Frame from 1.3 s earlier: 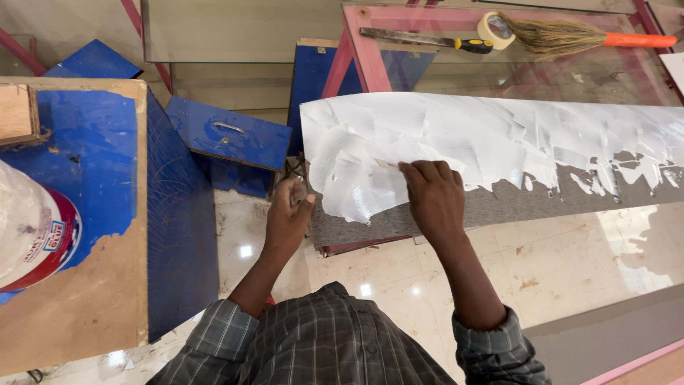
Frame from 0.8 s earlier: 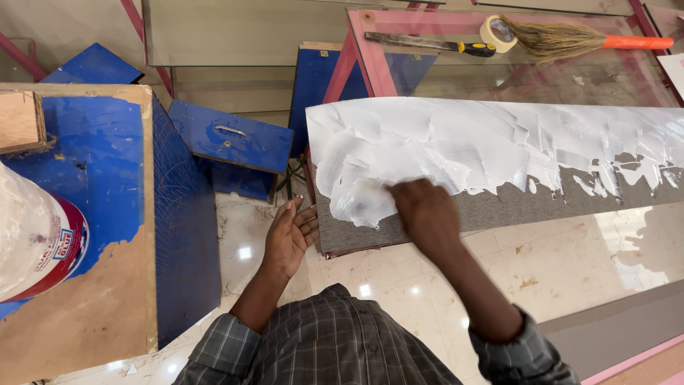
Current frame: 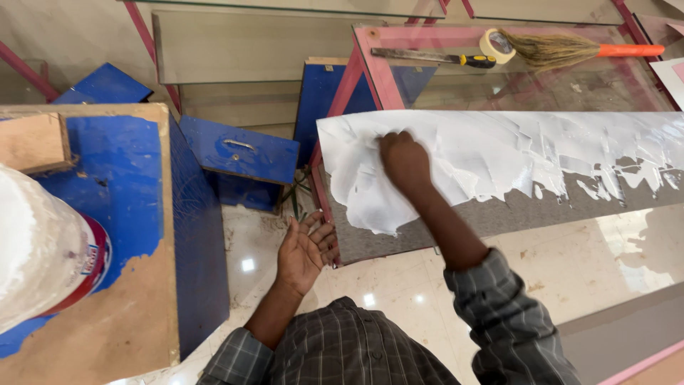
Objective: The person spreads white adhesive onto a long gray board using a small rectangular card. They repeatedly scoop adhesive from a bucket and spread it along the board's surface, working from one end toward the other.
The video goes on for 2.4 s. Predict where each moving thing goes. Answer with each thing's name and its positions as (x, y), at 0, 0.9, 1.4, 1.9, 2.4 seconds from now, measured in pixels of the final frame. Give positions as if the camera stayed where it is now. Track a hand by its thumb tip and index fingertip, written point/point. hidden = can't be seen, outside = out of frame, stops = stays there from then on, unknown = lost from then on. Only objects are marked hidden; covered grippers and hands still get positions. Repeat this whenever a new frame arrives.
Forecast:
small rectangular spreader card: (375, 140) (332, 129) (469, 137) (308, 225) (294, 231)
left hand: (290, 218)/(320, 214) (290, 226)/(328, 220) (285, 228)/(323, 222) (283, 234)/(324, 226) (279, 242)/(320, 231)
right hand: (380, 143)/(387, 143) (348, 150)/(344, 140) (477, 151)/(478, 154) (328, 245)/(325, 234) (315, 248)/(309, 229)

